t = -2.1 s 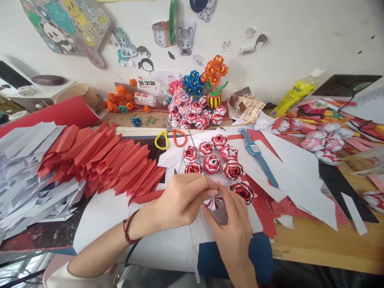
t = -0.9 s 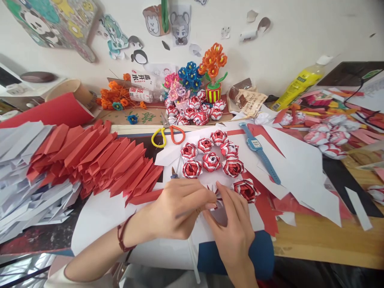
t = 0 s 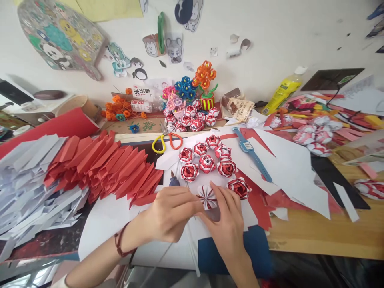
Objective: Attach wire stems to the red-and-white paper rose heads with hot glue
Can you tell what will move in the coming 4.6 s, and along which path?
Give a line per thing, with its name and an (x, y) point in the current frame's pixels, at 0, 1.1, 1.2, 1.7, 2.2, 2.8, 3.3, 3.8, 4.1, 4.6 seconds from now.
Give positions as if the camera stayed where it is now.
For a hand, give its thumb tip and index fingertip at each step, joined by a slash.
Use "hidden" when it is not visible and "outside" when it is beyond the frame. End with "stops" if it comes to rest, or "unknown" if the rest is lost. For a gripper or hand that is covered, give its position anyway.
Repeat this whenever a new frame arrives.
red-and-white paper rose head: (208, 197) (217, 196) (212, 199) (198, 215) (206, 213) (205, 146) hidden hidden (129, 69) (122, 73)
thin wire stem: (179, 234) (130, 241) (126, 243) (108, 265) (113, 267) (154, 243) (124, 199) (136, 175) (148, 153) (151, 145)
left hand: (191, 207)/(204, 216) (145, 237)/(151, 242) (142, 239)/(147, 249) (129, 254)/(126, 278) (131, 257)/(134, 279) outside/(172, 233) (127, 203)/(139, 189) (130, 184)/(152, 183) (146, 161)/(162, 162) (149, 151)/(161, 145)

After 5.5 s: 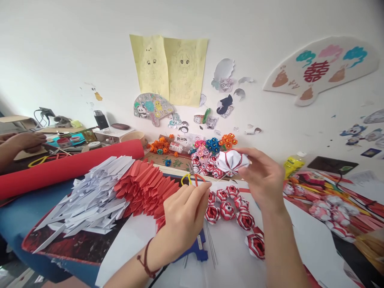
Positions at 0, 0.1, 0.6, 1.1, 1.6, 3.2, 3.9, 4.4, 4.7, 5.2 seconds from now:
red-and-white paper rose head: (232, 162) (235, 163) (246, 167) (246, 175) (248, 177) (275, 183) (259, 155) (248, 145) (250, 145) (257, 146)
thin wire stem: (209, 186) (209, 185) (208, 195) (207, 203) (206, 208) hidden (216, 184) (191, 166) (193, 165) (197, 167)
left hand: (204, 194)/(212, 187) (204, 194)/(213, 186) (204, 196)/(222, 190) (205, 199)/(226, 194) (209, 197)/(227, 195) unknown
right hand: (235, 166)/(239, 150) (240, 167)/(241, 151) (258, 165)/(251, 152) (261, 166)/(243, 160) (261, 169)/(245, 162) (283, 195)/(304, 176) (259, 163)/(280, 151) (249, 151)/(262, 136) (256, 151)/(259, 137) (261, 154)/(267, 138)

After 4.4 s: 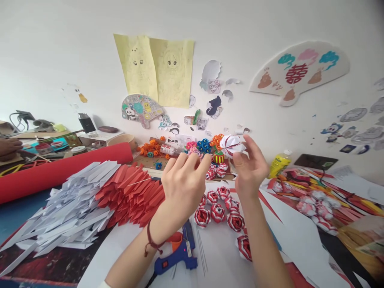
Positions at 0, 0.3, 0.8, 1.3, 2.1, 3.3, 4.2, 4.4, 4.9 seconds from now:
red-and-white paper rose head: (232, 146) (233, 146) (240, 147) (248, 146) (249, 147) (250, 146) (251, 145) (249, 144) (242, 148)
thin wire stem: (174, 170) (176, 169) (180, 171) (191, 168) (196, 168) (198, 167) (199, 167) (199, 169) (177, 181)
left hand: (199, 160)/(208, 159) (199, 160)/(210, 159) (203, 160)/(211, 160) (205, 162)/(214, 161) (204, 161)/(215, 160) (213, 162)/(212, 165) (214, 163)/(214, 166) (213, 163)/(213, 165) (207, 167)/(211, 171)
right hand: (233, 152)/(245, 137) (239, 152)/(243, 138) (243, 155)/(249, 138) (244, 157)/(258, 138) (246, 156)/(259, 139) (246, 156)/(263, 139) (250, 157)/(261, 136) (255, 154)/(259, 136) (257, 152)/(251, 139)

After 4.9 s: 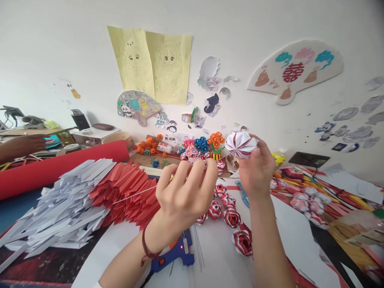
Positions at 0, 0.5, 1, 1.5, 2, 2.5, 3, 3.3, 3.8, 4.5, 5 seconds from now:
thin wire stem: (174, 178) (169, 181) (169, 182) (169, 183) (168, 182) (170, 181) (170, 181) (171, 180) (173, 174) (173, 168) (175, 167)
right hand: (255, 148)/(249, 136) (253, 148)/(245, 137) (254, 149)/(245, 138) (253, 149)/(245, 139) (252, 149)/(243, 142) (252, 148)/(243, 142) (253, 148)/(241, 144) (252, 148)/(244, 140) (250, 147)/(247, 137) stops

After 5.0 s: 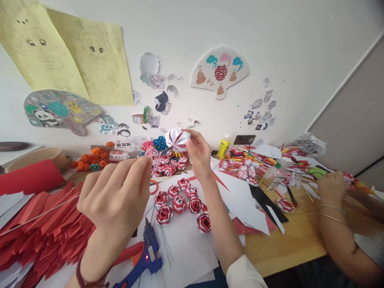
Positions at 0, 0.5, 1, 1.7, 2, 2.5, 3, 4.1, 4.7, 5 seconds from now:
thin wire stem: (99, 182) (100, 180) (102, 182) (104, 181) (103, 183) (102, 183) (103, 183) (108, 179) (117, 181) (119, 181)

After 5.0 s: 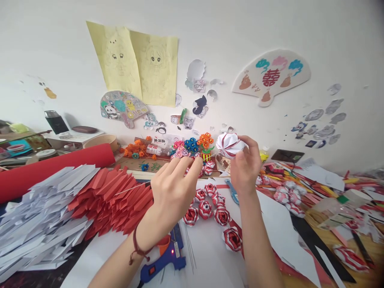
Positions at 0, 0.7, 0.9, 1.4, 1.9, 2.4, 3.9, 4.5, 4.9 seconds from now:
red-and-white paper rose head: (230, 145) (225, 135) (225, 134) (223, 129) (224, 131) (216, 133) (236, 154) (240, 158) (243, 159)
thin wire stem: (171, 174) (185, 161) (187, 159) (191, 158) (203, 166) (203, 162) (174, 175) (182, 180) (194, 178)
left hand: (194, 163)/(201, 164) (194, 156)/(197, 159) (192, 155)/(195, 157) (195, 156)/(197, 160) (213, 166)/(212, 171) (207, 161)/(208, 164) (192, 161)/(201, 165) (203, 168)/(208, 169) (206, 168)/(209, 176)
right hand: (237, 153)/(238, 137) (237, 155)/(247, 129) (235, 155)/(245, 131) (234, 154)/(251, 128) (227, 150)/(234, 127) (214, 151)/(212, 144) (237, 154)/(231, 137) (247, 152)/(236, 142) (242, 153)/(237, 147)

